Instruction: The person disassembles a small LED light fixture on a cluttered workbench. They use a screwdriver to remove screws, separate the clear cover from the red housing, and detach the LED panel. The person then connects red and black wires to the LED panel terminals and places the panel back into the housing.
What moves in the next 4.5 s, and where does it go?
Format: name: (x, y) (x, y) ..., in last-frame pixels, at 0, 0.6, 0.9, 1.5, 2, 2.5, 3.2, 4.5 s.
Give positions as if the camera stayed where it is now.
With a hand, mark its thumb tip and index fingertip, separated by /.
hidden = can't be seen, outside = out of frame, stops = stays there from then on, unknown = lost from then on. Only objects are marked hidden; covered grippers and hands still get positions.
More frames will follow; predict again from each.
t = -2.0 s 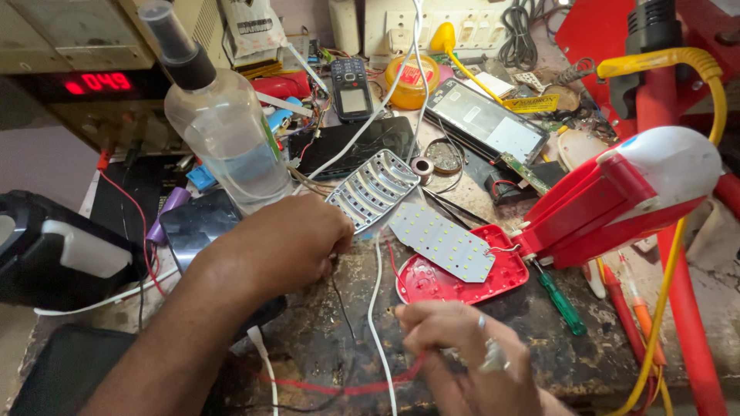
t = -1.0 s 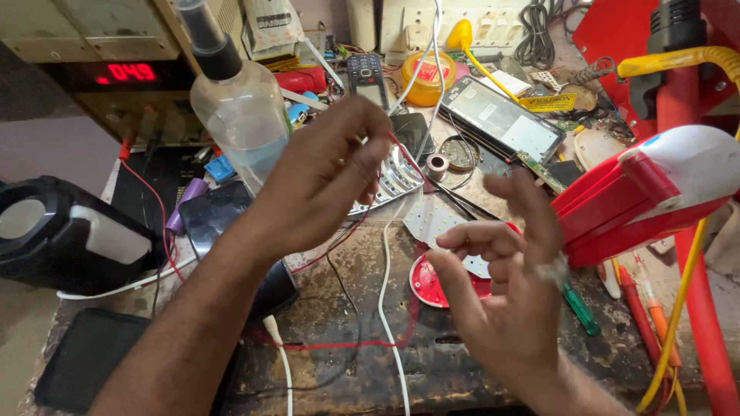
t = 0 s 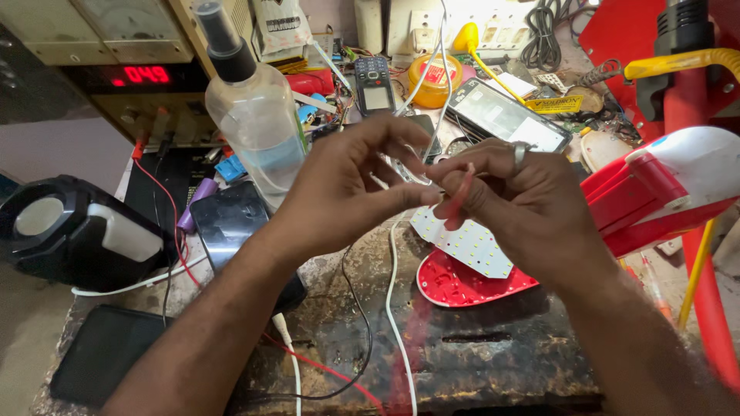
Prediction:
red test lead wire: (416, 318) (500, 301) (513, 272) (362, 379) (552, 279) (492, 331) (455, 328) (425, 327)
black test lead wire: (367, 329) (367, 329) (382, 345) (465, 378) (341, 306) (512, 308) (670, 309) (572, 338)
white LED panel: (465, 240) (465, 240) (465, 240) (465, 240) (465, 240) (480, 228) stops
left hand: (435, 199)/(428, 142) (386, 135)/(382, 117) (379, 122)/(374, 107) (411, 167)/(434, 187) (398, 167)/(425, 191) (421, 275)/(478, 269) (472, 245)/(475, 216) (524, 294)/(501, 266)
right hand: (452, 179)/(435, 178) (402, 218)/(397, 221) (361, 278)/(355, 269) (445, 297)/(471, 296) (459, 235)/(488, 208) (448, 227)/(436, 194) (589, 260)/(549, 256) (509, 283)/(511, 269)

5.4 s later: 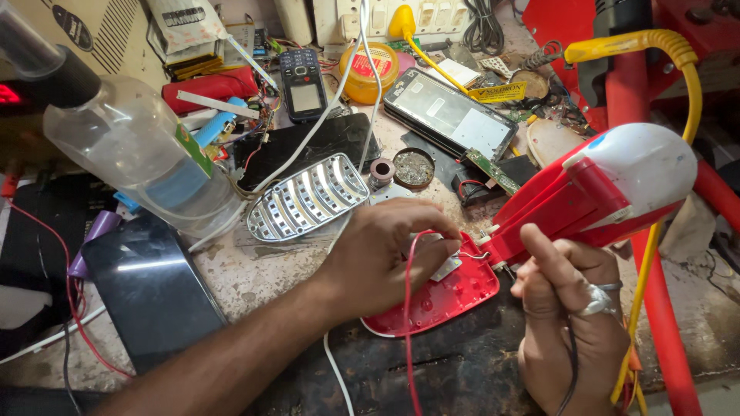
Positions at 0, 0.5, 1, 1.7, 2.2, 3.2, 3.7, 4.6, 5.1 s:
red test lead wire: (408, 335) (433, 333) (447, 328) (468, 325) (472, 322) (472, 314) (479, 316) (475, 318) (473, 317)
black test lead wire: (573, 364) (589, 327) (544, 337) (523, 336) (517, 333) (459, 321) (462, 327) hidden hidden
right hand: (528, 276)/(532, 238) (517, 274)/(534, 255) (490, 273)/(494, 256) (485, 261)/(485, 246) (481, 257)/(483, 244) (470, 265)/(460, 247) (470, 270)/(465, 255) (466, 297)/(458, 274) (463, 297)/(457, 275)

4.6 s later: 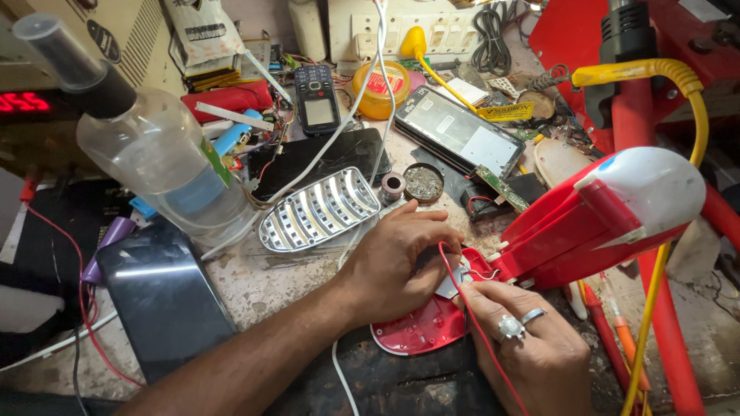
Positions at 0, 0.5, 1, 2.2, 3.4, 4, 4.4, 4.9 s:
red test lead wire: (480, 333) (478, 332) (476, 330) (483, 329) (475, 311) (446, 356) (395, 362) (464, 371)
black test lead wire: hidden hidden hidden (470, 341) hidden (516, 361) (505, 372) (538, 378)
white LED panel: (449, 282) (448, 283) (447, 281) (451, 281) (454, 277) (416, 232) (431, 258) (441, 276)
left hand: (451, 264)/(455, 253) (447, 264)/(455, 251) (448, 264)/(451, 255) (449, 265)/(455, 254) (445, 258)/(454, 247) (460, 316)/(474, 306) (432, 305)/(450, 279) (443, 319)/(449, 245)
right hand: (471, 311)/(464, 288) (469, 311)/(463, 288) (469, 308)/(467, 285) (470, 306)/(479, 295) (479, 285)/(483, 267) (481, 313)/(490, 297) (469, 329)/(482, 315) (513, 331)/(523, 317)

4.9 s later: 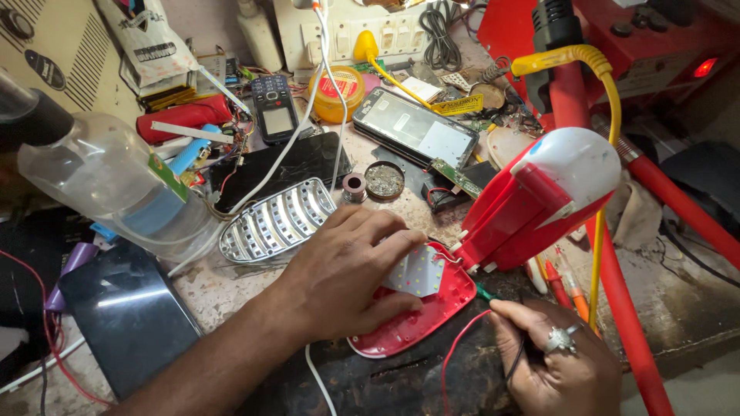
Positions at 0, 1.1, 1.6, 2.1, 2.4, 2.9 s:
red test lead wire: (446, 361) (386, 373) hidden hidden hidden hidden
black test lead wire: (517, 358) (467, 355) hidden hidden hidden hidden
yellow soldering iron: (543, 60) (543, 60) (543, 60) (533, 60) (587, 34) (538, 187)
left hand: (421, 312)/(420, 239) (394, 316)/(408, 251) (429, 316)/(402, 232) (430, 318)/(404, 238) (432, 318)/(402, 241) (421, 311)/(396, 249)
right hand: (490, 317)/(498, 302) (487, 324)/(456, 298) (617, 137)/(578, 113) (514, 67)/(524, 53) (589, 39)/(587, 38) (500, 188)/(520, 171)

